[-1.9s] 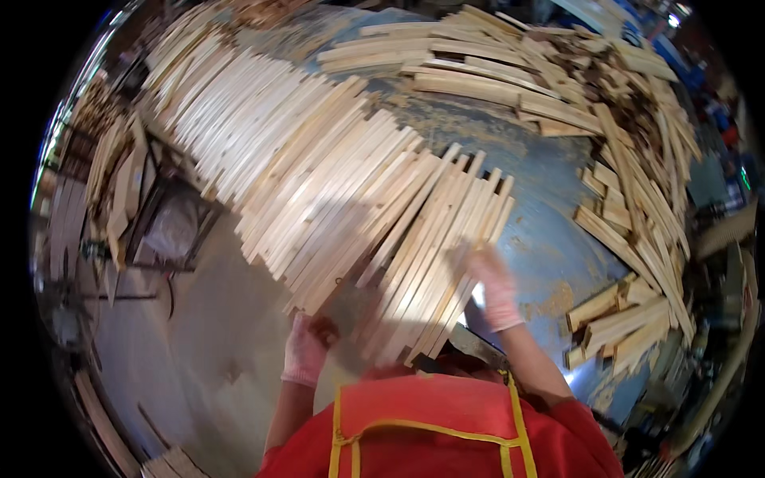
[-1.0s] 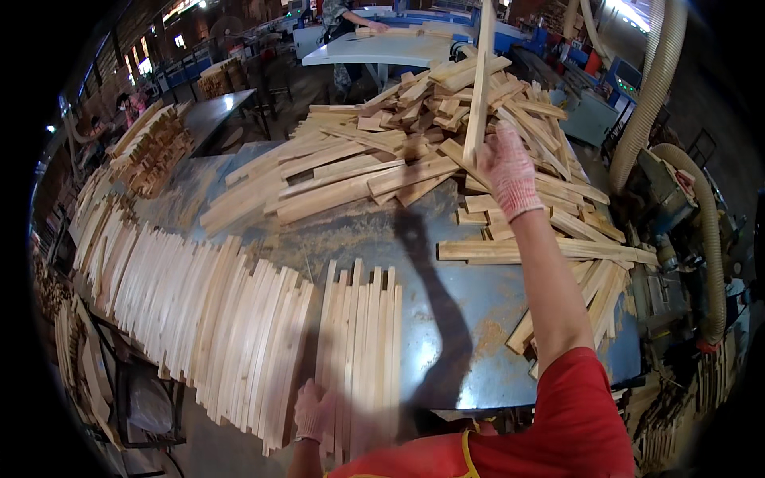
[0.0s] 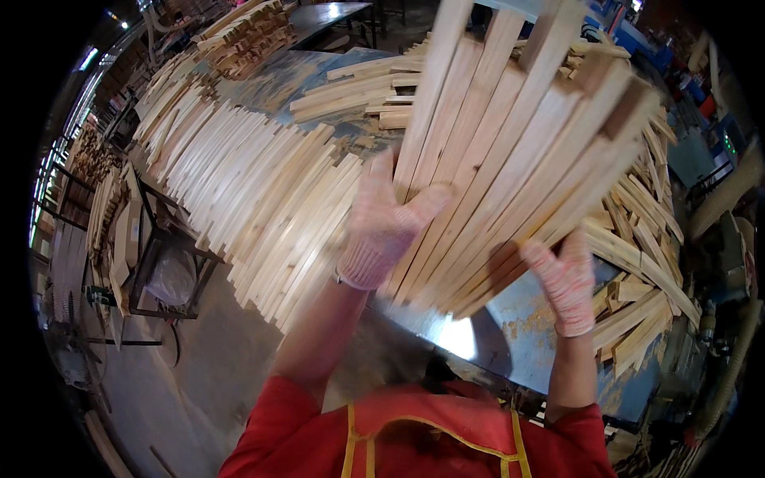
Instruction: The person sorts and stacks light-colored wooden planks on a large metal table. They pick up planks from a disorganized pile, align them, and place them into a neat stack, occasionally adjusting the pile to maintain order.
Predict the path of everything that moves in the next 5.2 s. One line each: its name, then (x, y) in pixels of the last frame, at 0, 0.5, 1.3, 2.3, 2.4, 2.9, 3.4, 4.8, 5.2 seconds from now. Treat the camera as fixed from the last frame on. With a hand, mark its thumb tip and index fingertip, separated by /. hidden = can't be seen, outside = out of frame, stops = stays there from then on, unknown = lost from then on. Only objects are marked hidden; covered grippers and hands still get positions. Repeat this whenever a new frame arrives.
bundle of pale wooden planks: (508, 167) (411, 276) (417, 249) (336, 241) stops
tan wooden plank: hidden (409, 130) (409, 130) (409, 130) (409, 130) (468, 166) (468, 223) (393, 241) (379, 233)
knotty tan wooden plank: hidden hidden hidden hidden hidden (595, 248) (595, 248) (443, 240) (491, 146)
left hand: (438, 192)/(415, 165) (359, 282)/(365, 261) (385, 253)/(360, 243) (261, 205)/(254, 177) (320, 261)/(319, 222) (340, 272)/(348, 250) (339, 276)/(350, 247) (383, 256)/(393, 271) (367, 289)/(361, 258)
right hand: (516, 245)/(544, 202) (436, 319)/(454, 286) (425, 278)/(427, 268) (353, 142)/(362, 131) (430, 145)/(444, 128) (499, 217)/(501, 208) (477, 235)/(451, 239) (444, 253)/(445, 252) (368, 266)/(375, 258)

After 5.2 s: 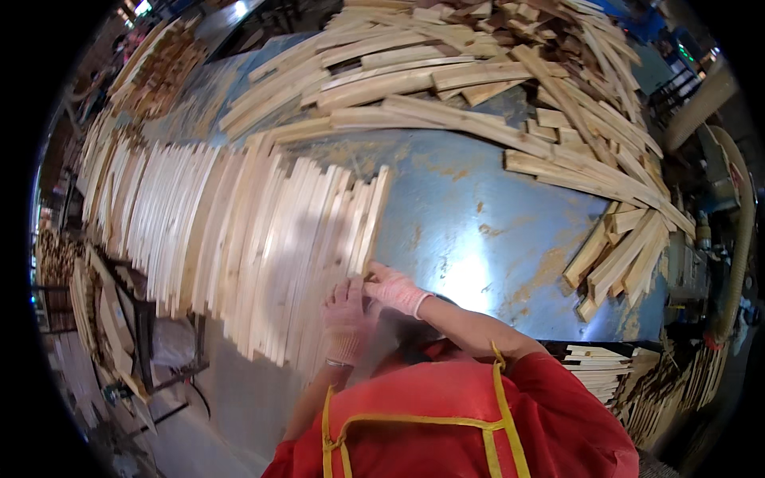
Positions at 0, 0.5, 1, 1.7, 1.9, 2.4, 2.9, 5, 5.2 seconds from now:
knotty tan wooden plank: (466, 123) (466, 123) (466, 123) (397, 121) (389, 118) (449, 144) (446, 274) stops
light wooden plank: (580, 179) (580, 164) (509, 197) (375, 254) (375, 254) (375, 254) hidden hidden hidden
golden-brown wooden plank: hidden hidden hidden hidden hidden hidden hidden (569, 253) (567, 224)
left hand: (374, 304)/(357, 276) (352, 296)/(348, 273) (359, 293)/(352, 267) (373, 299)/(373, 274) (370, 303)/(372, 280) (366, 302)/(363, 278) (380, 296)/(373, 263) (358, 346)/(346, 330) (418, 329)/(411, 304)
right hand: (366, 279)/(370, 266) (562, 185)/(570, 150) (525, 237)/(516, 193) (421, 169)/(426, 147) (425, 148)/(421, 119) (437, 209)/(447, 169) (502, 265)/(498, 236) (539, 304)/(546, 294) (543, 284)/(549, 273)

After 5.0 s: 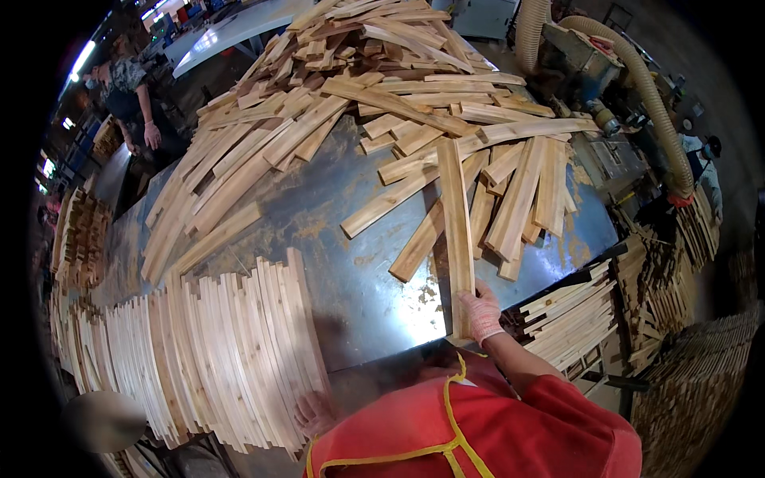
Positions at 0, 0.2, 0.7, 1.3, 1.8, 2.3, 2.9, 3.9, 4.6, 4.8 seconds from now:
golden-brown wooden plank: (457, 233) (438, 210) (329, 254) (278, 305) (276, 303) (261, 370) stops
pale wooden plank: (526, 130) (526, 130) (448, 154) (331, 313) (314, 319) stops
light tan wooden plank: hidden hidden hidden hidden (412, 164) (376, 172) (346, 254) (379, 231) (335, 289) (346, 311)
pale wooden plank: hidden hidden hidden hidden hidden hidden hidden (448, 140) (389, 235) (360, 299)
left hand: (326, 406)/(307, 396) (349, 370)/(330, 352) (331, 310)/(357, 296) (287, 363)/(287, 358) (320, 363)/(302, 344) (273, 361)/(255, 352) (340, 348)/(318, 331) (401, 332)/(369, 304) (391, 380)/(372, 346) (388, 388)/(370, 370)
right hand: (459, 293)/(464, 279) (449, 274)/(452, 260) (455, 169)/(443, 148) (337, 302)/(342, 297) (358, 343)/(346, 331) (387, 191)/(380, 167) (374, 279)/(372, 277) (404, 216)/(387, 196) (399, 254)/(397, 238) (370, 341)/(378, 330)

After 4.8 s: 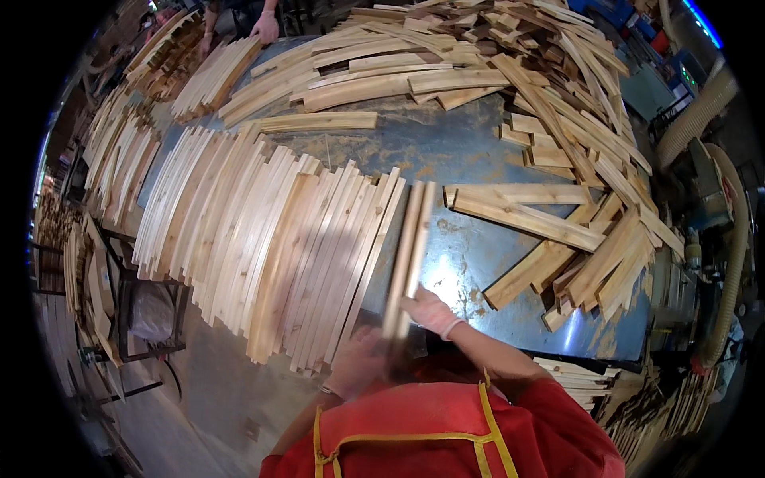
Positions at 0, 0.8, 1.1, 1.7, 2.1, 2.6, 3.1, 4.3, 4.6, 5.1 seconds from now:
light tan wooden plank: (403, 261) (369, 264) (369, 264) (369, 264) hidden hidden hidden hidden hidden hidden
pale wooden plank: (416, 257) (380, 268) (380, 268) (380, 268) hidden hidden hidden hidden hidden hidden
yellowish wooden plank: (538, 257) (526, 267) (514, 270) (384, 269) (388, 268) (374, 246) (262, 201) hidden hidden hidden
light wooden plank: (526, 219) (570, 234) (568, 241) (398, 269) (400, 269) (384, 247) (279, 214) hidden hidden hidden
bundle of knotty pale planks: hidden hidden hidden hidden hidden hidden hidden (262, 236) (255, 233) (302, 228)
left hand: (389, 353)/(383, 326) (447, 322)/(445, 281) (443, 325)/(444, 287) (394, 343)/(379, 315) (400, 323)/(400, 303) (369, 307)/(375, 288) (262, 271)/(263, 246) (173, 244)/(158, 235) (188, 288)/(187, 295) (254, 248)/(251, 253)
right hand: (400, 300)/(410, 295) (537, 244)/(547, 213) (558, 246)/(571, 221) (403, 274)/(405, 271) (399, 275)/(411, 260) (364, 262)/(381, 272) (272, 236)/(291, 230) (284, 253)/(306, 235) (285, 252)/(310, 234) (327, 209)/(350, 202)

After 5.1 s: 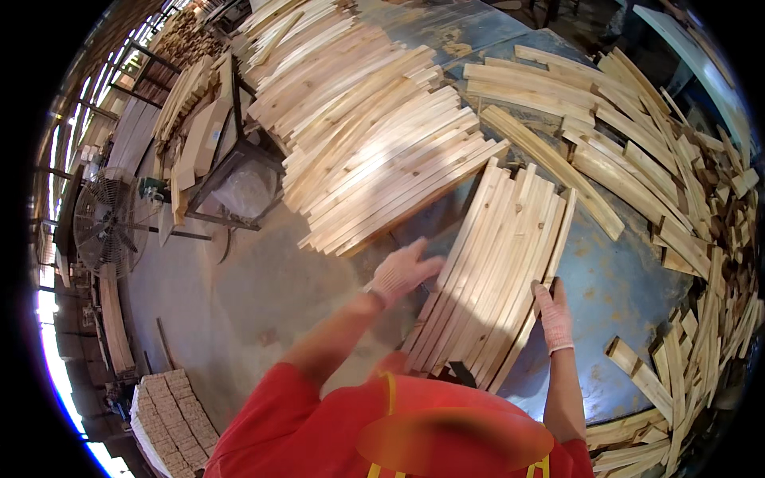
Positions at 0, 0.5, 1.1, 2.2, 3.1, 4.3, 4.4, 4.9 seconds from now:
bundle of knotty pale planks: (496, 275) (608, 216) (454, 249) (461, 256) stops
tan wooden plank: hidden hidden (652, 329) (598, 324) (502, 287) (476, 287) stops
light wooden plank: hidden hidden hidden (625, 400) (503, 293) (480, 295) stops
pair of pale wooden planks: hidden hidden hidden hidden (640, 391) (595, 340) (583, 324) (549, 340)
pale yellow wooden plank: hidden hidden hidden hidden (665, 392) (666, 350) (643, 365) (545, 324)
left hand: (444, 270)/(426, 256) (559, 212)/(529, 147) (396, 220)/(409, 204) (543, 349)/(535, 310) (461, 317)/(476, 283) (506, 373)/(531, 338) (510, 377)/(526, 342) (475, 397)/(488, 370)
right hand: (535, 286)/(548, 280) (604, 271)/(622, 257) (465, 300)/(495, 282) (602, 351)/(625, 338) (481, 304)/(485, 297) (645, 360)/(664, 344) (626, 363)/(637, 352) (517, 348)/(537, 337)

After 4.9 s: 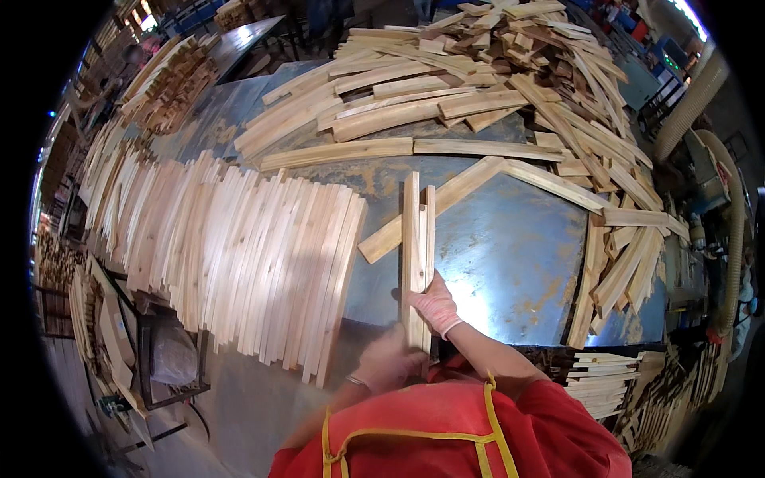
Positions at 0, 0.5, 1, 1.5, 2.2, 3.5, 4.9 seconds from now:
pair of pale wooden planks: (427, 263) (495, 248) (384, 272) (359, 292) (359, 292) hidden hidden
pale yellow wooden plank: (411, 257) (476, 249) (372, 261) (347, 280) (347, 280) hidden hidden
honey-colored wooden plank: (433, 204) (444, 207) (364, 272) (336, 290) (336, 290) hidden hidden
wooden plank with dark streak: (484, 148) (484, 148) (498, 143) (507, 192) (457, 204) (393, 212) hidden
left hand: (417, 353)/(407, 326) (400, 275)/(383, 241) (394, 314)/(362, 281) (359, 321)/(332, 292) (442, 294)/(430, 276) (374, 288)/(376, 272) (560, 299)/(555, 292)
right hand: (408, 292)/(423, 271) (472, 262)/(480, 255) (481, 176)/(476, 157) (519, 220)/(497, 235) (465, 302)/(456, 281) (400, 275)/(402, 258) (620, 311)/(636, 305)

